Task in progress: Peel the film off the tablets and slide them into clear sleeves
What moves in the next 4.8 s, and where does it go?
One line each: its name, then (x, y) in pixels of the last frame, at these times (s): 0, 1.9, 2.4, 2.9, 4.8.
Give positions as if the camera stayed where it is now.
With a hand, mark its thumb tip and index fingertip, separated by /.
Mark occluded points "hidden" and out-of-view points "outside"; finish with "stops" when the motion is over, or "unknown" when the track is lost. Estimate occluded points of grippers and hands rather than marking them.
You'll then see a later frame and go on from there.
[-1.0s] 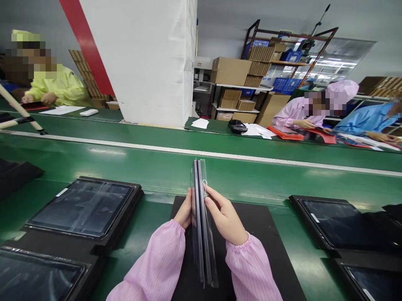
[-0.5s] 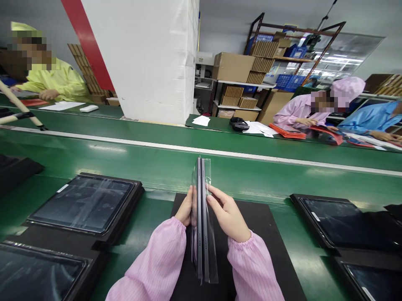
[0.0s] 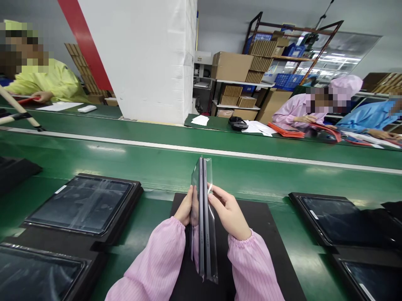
gray tablet in clear film: (206, 219) (211, 237) (219, 239) (227, 241) (217, 230)
gray tablet in clear film: (199, 219) (202, 236) (208, 238) (213, 238) (210, 229)
right hand: (206, 192)/(200, 182) (215, 210)/(210, 186) (220, 215)/(219, 183) (225, 224)/(227, 183) outside/(222, 198)

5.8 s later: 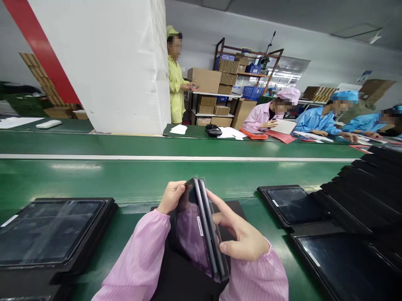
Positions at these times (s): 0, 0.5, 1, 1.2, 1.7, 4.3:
gray tablet in clear film: (211, 229) (213, 228) (215, 231) (216, 229) (212, 231) (162, 242)
gray tablet in clear film: (195, 229) (195, 228) (197, 230) (197, 229) (194, 231) (154, 244)
left hand: (186, 184)/(182, 195) (186, 184)/(179, 195) (188, 186)/(184, 197) (188, 185)/(183, 197) (185, 186)/(182, 197) (139, 174)/(153, 186)
right hand: (217, 250)/(203, 190) (221, 246)/(204, 191) (221, 241)/(205, 192) (222, 238)/(205, 191) (216, 238)/(202, 192) outside/(158, 243)

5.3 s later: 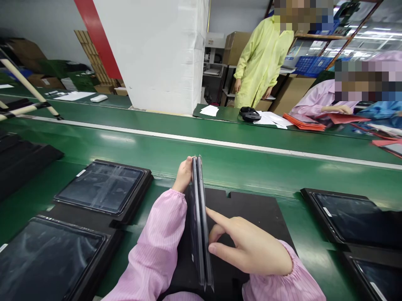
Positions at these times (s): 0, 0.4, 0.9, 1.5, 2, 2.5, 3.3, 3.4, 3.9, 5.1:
gray tablet in clear film: (203, 222) (204, 220) (207, 224) (211, 231) (230, 242) (231, 245) (231, 247) (231, 247) (233, 248) (239, 252)
gray tablet in clear film: (197, 222) (197, 220) (198, 224) (201, 231) (218, 240) (221, 243) (221, 245) (221, 245) (224, 246) (228, 250)
left hand: (190, 155)/(200, 167) (190, 155)/(199, 167) (191, 155)/(200, 168) (196, 157)/(205, 169) (221, 183)/(230, 177) (233, 219)/(234, 171) (232, 243)/(230, 166) (232, 243)/(229, 166) (236, 244)/(232, 168) (239, 218)/(247, 191)
right hand: (211, 247)/(196, 217) (213, 245)/(197, 222) (216, 249)/(197, 224) (217, 243)/(198, 211) (230, 210)/(226, 179) (225, 218)/(225, 182) (229, 237)/(229, 186) (229, 239)/(229, 187) (232, 236)/(232, 190) (241, 222)/(234, 201)

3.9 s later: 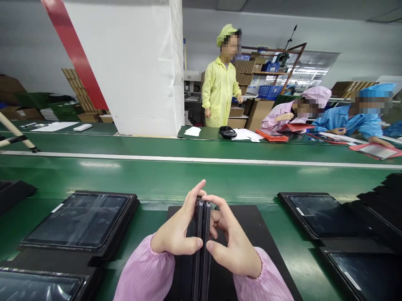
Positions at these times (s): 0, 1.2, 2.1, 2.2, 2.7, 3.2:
left hand: (207, 245)/(203, 182) (209, 223)/(215, 199) (210, 231)/(216, 201) (211, 232)/(217, 201) (211, 234)/(218, 202) (207, 227)/(217, 200)
right hand: (208, 242)/(203, 199) (209, 225)/(205, 209) (213, 229)/(206, 210) (212, 228)/(207, 210) (211, 230)/(207, 212) (209, 237)/(205, 209)

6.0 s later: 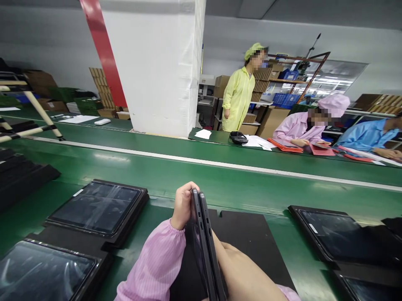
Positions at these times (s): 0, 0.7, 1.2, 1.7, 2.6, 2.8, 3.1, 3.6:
gray tablet in clear film: (211, 247) (189, 257) (208, 239) (205, 238) (208, 239) (206, 238) (205, 239) (206, 254)

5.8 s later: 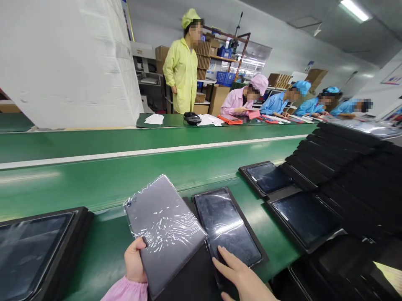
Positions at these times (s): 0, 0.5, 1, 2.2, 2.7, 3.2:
gray tablet in clear film: (227, 227) (223, 222) (219, 226) (211, 218) stops
gray tablet in clear film: hidden hidden (173, 231) (178, 234) (173, 230) (200, 226)
right hand: (227, 286)/(209, 258) (215, 237)/(214, 216) (204, 192)/(203, 186) unknown

